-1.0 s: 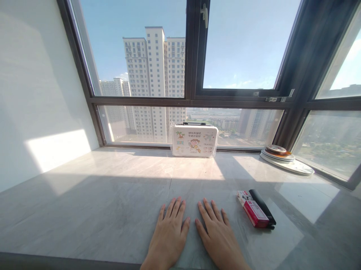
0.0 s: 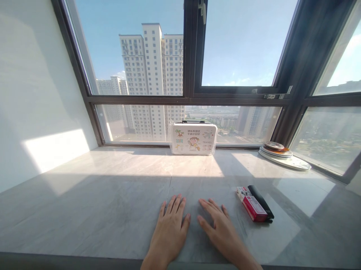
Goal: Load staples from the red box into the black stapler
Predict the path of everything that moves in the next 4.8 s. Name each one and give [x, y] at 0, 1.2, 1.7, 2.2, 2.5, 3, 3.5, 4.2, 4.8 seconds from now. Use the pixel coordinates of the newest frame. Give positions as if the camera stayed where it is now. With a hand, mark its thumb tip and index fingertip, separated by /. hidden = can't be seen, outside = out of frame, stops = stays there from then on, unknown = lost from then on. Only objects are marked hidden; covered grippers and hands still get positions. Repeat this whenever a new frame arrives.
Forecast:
black stapler: [261, 202] [194, 204] [206, 213] [207, 216] [208, 215] [208, 215] [198, 211] [215, 210] [212, 210]
red staple box with sliding tray: [253, 214] [186, 220] [184, 217] [181, 213] [181, 213] [183, 210] [199, 230] [198, 227] [205, 227]
red and white staple box: [255, 206] [185, 205] [182, 206] [161, 195] stops
red and white staple box: [254, 211] [186, 215] [181, 215] [161, 214] [150, 213] [152, 210] stops
small white printed box: [243, 193] [185, 192] [187, 190] stops
left hand: [190, 216]/[188, 200] [184, 207]/[178, 195] [184, 212]/[181, 200] [163, 198]/[159, 194] [153, 212]/[148, 212] [189, 210]/[184, 199] [204, 248]/[202, 215] [196, 239]/[194, 224] [190, 236]/[190, 223]
right hand: [202, 216]/[201, 201] [196, 198]/[195, 200] [207, 207]/[205, 209] [210, 210]/[207, 207] [209, 210]/[207, 207] [209, 215]/[212, 204] [195, 211]/[192, 206] [226, 211]/[224, 223] [215, 213]/[214, 215]

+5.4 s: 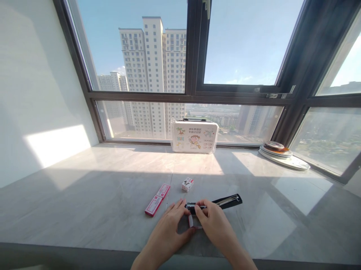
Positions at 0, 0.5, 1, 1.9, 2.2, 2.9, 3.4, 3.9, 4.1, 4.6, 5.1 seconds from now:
black stapler: [213, 205] [213, 205] [213, 205] [202, 202] [197, 203] [208, 204] [211, 207] [203, 206] [177, 206] [159, 204] [159, 205]
red staple box with sliding tray: [195, 221] [194, 222] [203, 222] [203, 222] [203, 222] [161, 204] hidden hidden hidden hidden hidden
red and white staple box: [164, 191] [164, 191] [164, 191] [164, 191] [164, 191] [164, 191] [175, 188] [180, 189] [165, 191] [149, 191] [149, 191]
small white printed box: [188, 184] [188, 184] [188, 184] [188, 184] [188, 184] [188, 184] [188, 184] [189, 191] [172, 195] [153, 193] [154, 194]
left hand: [191, 230]/[192, 216] [191, 231]/[192, 215] [187, 218]/[182, 225] [199, 216]/[197, 217] [205, 225]/[201, 221] [169, 207]/[164, 204] [180, 199]/[179, 180] [188, 200]/[190, 191] [170, 203]/[174, 193] [150, 202]/[158, 192] [150, 203]/[158, 192]
right hand: [196, 205]/[196, 209] [191, 206]/[190, 208] [216, 211]/[223, 227] [198, 198]/[202, 197] [191, 206]/[198, 206] [201, 201]/[206, 201] [207, 202]/[211, 205] [201, 198]/[199, 204] [177, 200]/[173, 200] [157, 226]/[157, 212] [159, 227]/[160, 214]

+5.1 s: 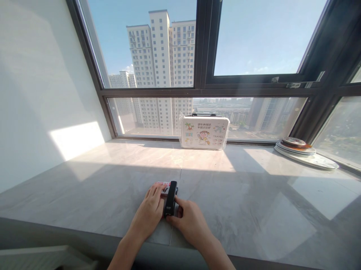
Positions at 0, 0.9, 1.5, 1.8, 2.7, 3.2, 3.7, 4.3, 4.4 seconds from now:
left hand: [161, 197]/[169, 187] [205, 213]/[212, 200] [205, 200]/[202, 188] [209, 205]/[205, 190] [210, 208]/[208, 191] stops
right hand: [171, 221]/[171, 208] [223, 207]/[221, 190] [221, 209]/[219, 193] [221, 209]/[218, 193] unknown

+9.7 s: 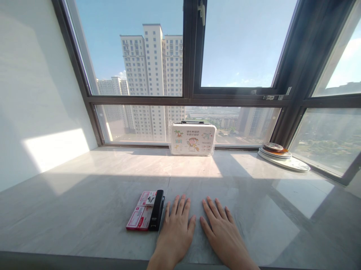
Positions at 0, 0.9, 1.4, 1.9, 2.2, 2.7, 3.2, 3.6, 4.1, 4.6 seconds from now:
black stapler: [157, 210] [157, 210] [157, 210] [180, 204] [191, 205] [202, 202] stops
red staple box with sliding tray: [145, 219] [145, 219] [145, 219] [145, 219] [145, 219] [145, 219] [185, 234] [199, 227] [195, 227] [200, 227]
strip of metal staples: hidden hidden hidden hidden hidden hidden hidden hidden [188, 218] [207, 226]

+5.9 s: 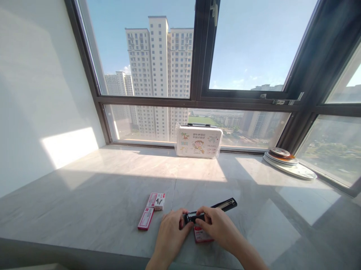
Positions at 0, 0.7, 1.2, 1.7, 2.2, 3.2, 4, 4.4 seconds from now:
black stapler: [206, 213] [200, 214] [216, 220] [210, 223] [204, 222] stops
red and white staple box: [152, 200] [152, 200] [152, 200] [152, 200] [152, 200] [155, 200] [196, 227] [196, 227]
red and white staple box: [146, 218] [146, 218] [146, 218] [146, 218] [148, 218] [202, 233] stops
left hand: [191, 224]/[189, 218] [190, 224]/[190, 217] [192, 233]/[206, 221] [196, 246]/[199, 218] [146, 227]/[151, 214] [163, 204]/[167, 193] [201, 245]/[200, 215] [161, 194]/[156, 204]
right hand: [198, 220]/[199, 218] [199, 212]/[202, 208] [210, 213]/[217, 216] [213, 221]/[209, 216] [210, 222]/[209, 216] [209, 226]/[206, 220] [207, 226]/[204, 219] [204, 243]/[209, 214]

